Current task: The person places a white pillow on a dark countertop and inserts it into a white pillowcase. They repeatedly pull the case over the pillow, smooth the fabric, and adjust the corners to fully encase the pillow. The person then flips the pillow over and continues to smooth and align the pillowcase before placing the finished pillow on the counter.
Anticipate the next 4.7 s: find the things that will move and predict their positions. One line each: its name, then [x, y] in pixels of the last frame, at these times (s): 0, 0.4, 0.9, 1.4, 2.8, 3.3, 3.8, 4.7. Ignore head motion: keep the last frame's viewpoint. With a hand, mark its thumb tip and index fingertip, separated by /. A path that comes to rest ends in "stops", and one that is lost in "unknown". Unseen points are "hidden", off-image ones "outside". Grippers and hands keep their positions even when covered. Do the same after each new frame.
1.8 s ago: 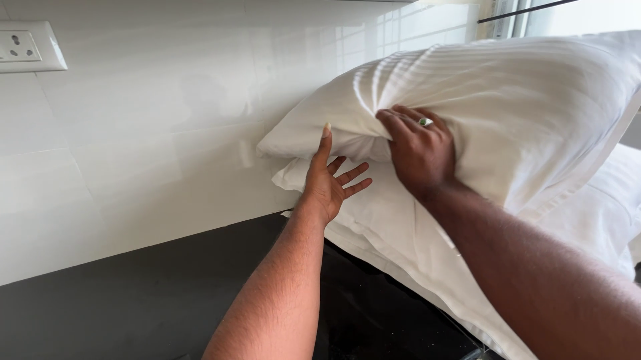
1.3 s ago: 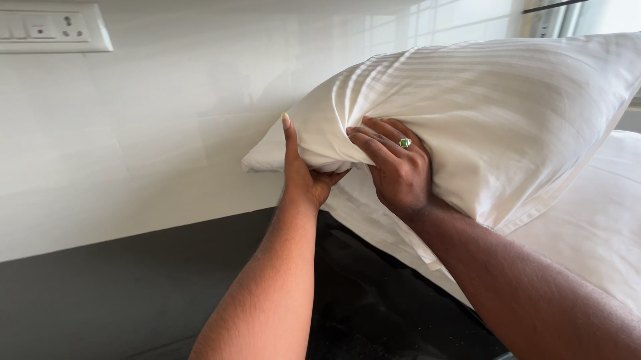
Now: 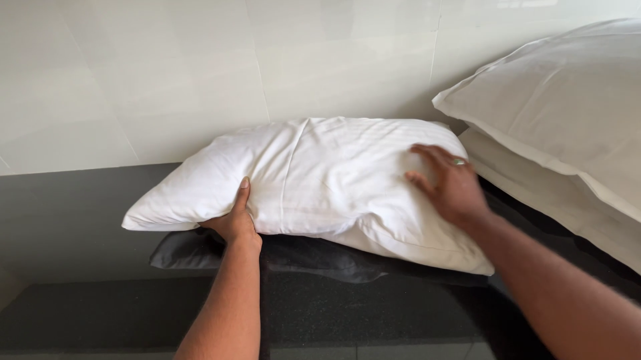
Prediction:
white striped pillowcase: [320, 185] [320, 181] [336, 187] [354, 237] [355, 181] [358, 177] [352, 173] [352, 172]
left hand: [251, 183]/[200, 209] [252, 181]/[203, 204] [308, 172]/[248, 195] [292, 203]/[261, 183] [384, 318]/[365, 247] [362, 262]/[349, 256] [339, 215]/[325, 221] [395, 285]/[372, 238]
right hand: [404, 181]/[411, 154] [421, 194]/[434, 166] [415, 213]/[421, 215] [410, 201]/[407, 191] [447, 186]/[458, 172] [388, 315]/[389, 248] [376, 295]/[382, 271] [387, 185]/[393, 186]

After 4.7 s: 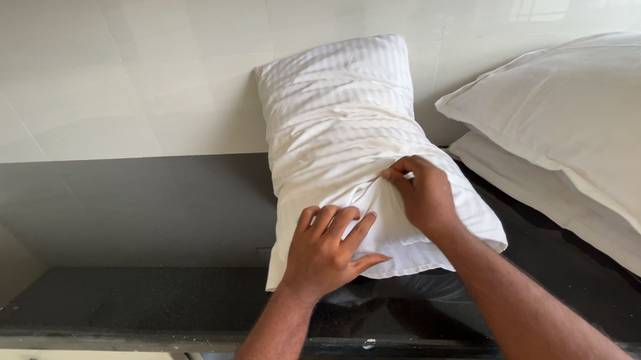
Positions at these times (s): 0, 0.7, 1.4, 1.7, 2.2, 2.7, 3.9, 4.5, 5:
white striped pillowcase: [356, 160] [354, 158] [348, 159] [346, 158] [350, 148] [348, 149] stops
white pillow: hidden hidden hidden [361, 227] [349, 218] [338, 222] [336, 240] [309, 243] [271, 250]
left hand: [392, 260]/[372, 217] [361, 240]/[366, 229] [338, 206]/[336, 200] [355, 202]/[345, 190] [299, 205]/[320, 196] [283, 195]/[288, 189] [286, 217]/[290, 211] [279, 198]/[283, 196] [276, 198]/[280, 196]
right hand: [387, 174]/[393, 175] [384, 191]/[388, 183] [356, 239]/[360, 207] [373, 218]/[378, 194] [386, 202]/[374, 177] [386, 214]/[368, 192] [387, 221]/[383, 198] [354, 243]/[355, 205] [295, 281]/[276, 240]

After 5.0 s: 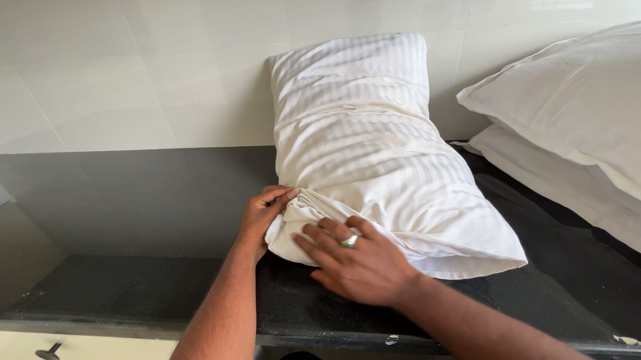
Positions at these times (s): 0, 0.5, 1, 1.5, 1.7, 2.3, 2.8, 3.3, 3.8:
white striped pillowcase: [366, 145] [368, 146] [366, 145] [364, 136] [367, 136] [368, 133] stops
white pillow: [290, 245] [303, 253] [332, 248] [345, 233] [359, 224] [388, 225] [392, 221] [395, 220] [408, 221]
left hand: [294, 193]/[298, 191] [299, 188]/[295, 183] [300, 190]/[296, 185] [297, 185]/[291, 183] [325, 173]/[308, 165] [400, 216]/[382, 208] [408, 224]/[383, 181] [413, 226]/[387, 182] [418, 248]/[413, 189]
right hand: [316, 276]/[297, 235] [339, 271]/[319, 258] [416, 250]/[406, 218] [403, 225]/[394, 193] [398, 218]/[394, 180] [412, 212]/[404, 191] [444, 231]/[475, 189] [463, 204]/[472, 192] [473, 196]/[467, 181]

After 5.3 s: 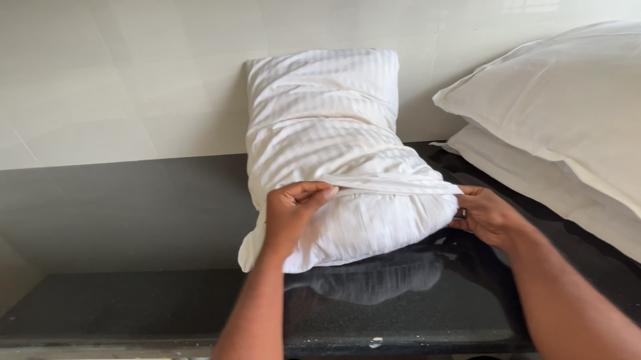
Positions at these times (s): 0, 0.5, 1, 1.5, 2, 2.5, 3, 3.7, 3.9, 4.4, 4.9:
white striped pillowcase: [329, 132] [328, 133] [331, 133] [326, 134] [330, 135] [326, 136] [329, 148] [329, 153] [327, 152] [328, 137] [330, 137]
white pillow: [356, 228] [347, 230] [348, 229] [346, 230] [352, 232] [351, 237] [355, 247] [358, 260] [355, 259] [355, 248] [365, 244]
left hand: [326, 192]/[326, 184] [268, 225]/[265, 219] [242, 212]/[257, 217] [258, 239]/[262, 210] [265, 235]/[265, 220] [271, 231]/[262, 217] [257, 232]/[263, 219] [281, 244]/[277, 206] [282, 220]/[275, 200] [278, 189]/[281, 189] [281, 207]/[276, 197]
right hand: [447, 194]/[438, 197] [453, 186]/[448, 192] [467, 183]/[441, 193] [438, 220]/[433, 189] [432, 211]/[445, 194] [434, 210]/[431, 198] [433, 205]/[434, 197] [452, 184]/[452, 175] [429, 207]/[426, 183] [389, 182]/[396, 173] [430, 198]/[418, 171]

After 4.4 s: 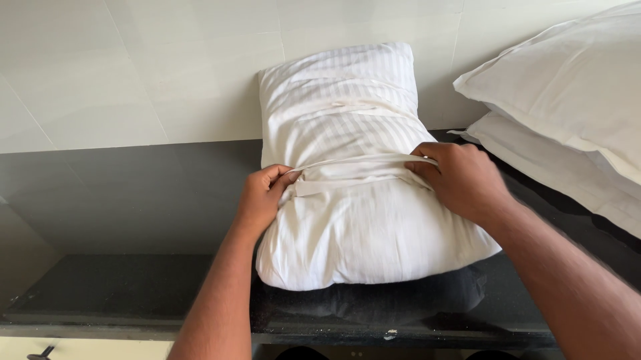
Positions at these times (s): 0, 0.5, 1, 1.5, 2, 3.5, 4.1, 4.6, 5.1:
white striped pillowcase: [346, 120] [347, 121] [345, 125] [343, 127] [346, 133] [346, 129] [348, 128] [347, 128] [351, 132]
white pillow: [371, 235] [380, 231] [375, 238] [376, 242] [383, 247] [380, 243] [383, 240] [382, 242] [382, 248]
left hand: [293, 173]/[295, 173] [295, 192]/[290, 182] [280, 200]/[274, 186] [264, 186]/[273, 188] [298, 221]/[292, 187] [284, 210]/[282, 198] [277, 187]/[281, 190] [270, 191]/[272, 185] [252, 229]/[262, 210]
right hand: [408, 168]/[415, 159] [451, 186]/[438, 157] [479, 192]/[471, 189] [477, 174]/[461, 183] [476, 166]/[467, 159] [463, 206]/[452, 183] [465, 179]/[452, 184] [459, 171]/[463, 177] [475, 228]/[476, 213]

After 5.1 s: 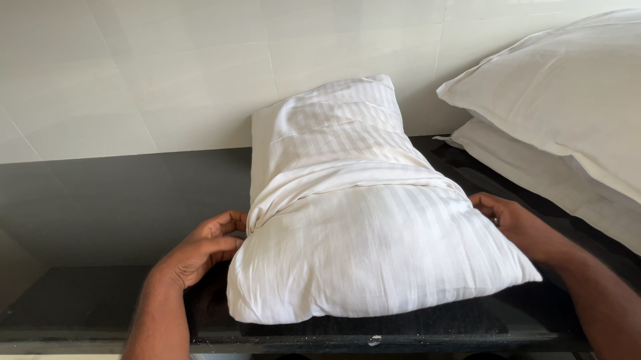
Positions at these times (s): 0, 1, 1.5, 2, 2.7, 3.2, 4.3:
white striped pillowcase: [335, 142] [343, 154] [342, 148] [342, 148] [336, 132] [331, 158] [337, 159]
white pillow: [371, 254] [375, 270] [379, 256] [381, 255] [374, 244] [382, 269] [381, 254]
left hand: [241, 241]/[251, 221] [261, 217]/[267, 209] [255, 216]/[256, 191] [271, 212]/[258, 191] [299, 158]/[296, 155] [304, 183]/[302, 180] [265, 233]/[270, 238]
right hand: [459, 231]/[460, 216] [450, 215]/[449, 212] [468, 198]/[455, 181] [458, 189]/[451, 171] [400, 152]/[400, 150] [400, 170]/[409, 159] [449, 196]/[453, 188]

